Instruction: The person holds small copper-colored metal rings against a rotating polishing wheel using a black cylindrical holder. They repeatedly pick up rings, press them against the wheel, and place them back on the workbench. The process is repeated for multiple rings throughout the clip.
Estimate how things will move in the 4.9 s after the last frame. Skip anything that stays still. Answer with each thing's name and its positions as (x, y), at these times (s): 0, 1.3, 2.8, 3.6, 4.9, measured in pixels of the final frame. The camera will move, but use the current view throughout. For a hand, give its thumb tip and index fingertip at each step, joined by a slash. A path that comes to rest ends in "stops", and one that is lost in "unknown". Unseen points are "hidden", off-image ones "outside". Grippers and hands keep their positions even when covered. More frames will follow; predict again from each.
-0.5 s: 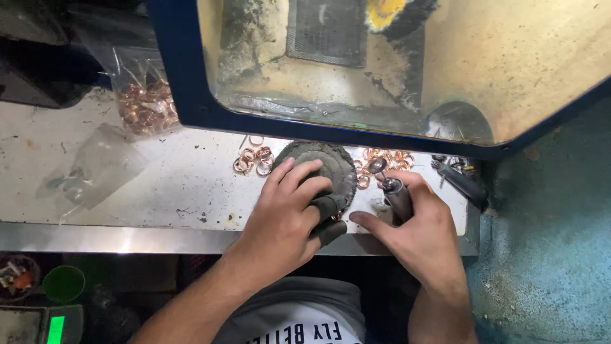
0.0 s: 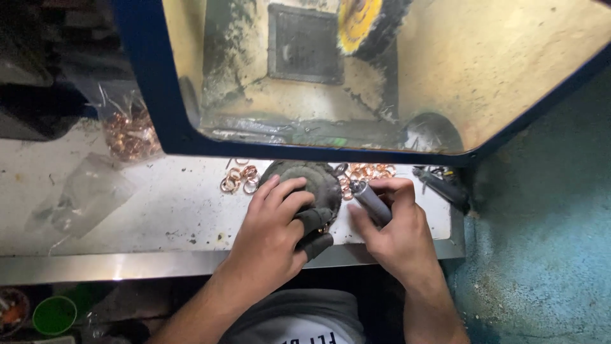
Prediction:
gray rotary tool handpiece: (371, 203) (371, 229) (359, 227) stops
left hand: (329, 238)/(306, 230) (325, 237)/(306, 232) (307, 237)/(298, 238) (297, 243)/(298, 239) (301, 239)/(298, 239)
right hand: (350, 212)/(376, 185) (349, 234)/(369, 214) (343, 232)/(355, 213) stops

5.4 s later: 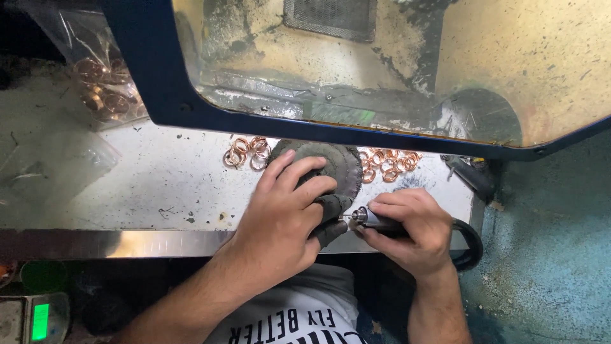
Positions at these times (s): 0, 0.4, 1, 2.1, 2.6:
gray rotary tool handpiece: (376, 220) (375, 219) (376, 221) (377, 221) (398, 224)
right hand: (358, 224)/(373, 206) (358, 225)/(372, 205) (356, 226)/(374, 206) (358, 222)/(375, 206) (376, 227)/(400, 212)

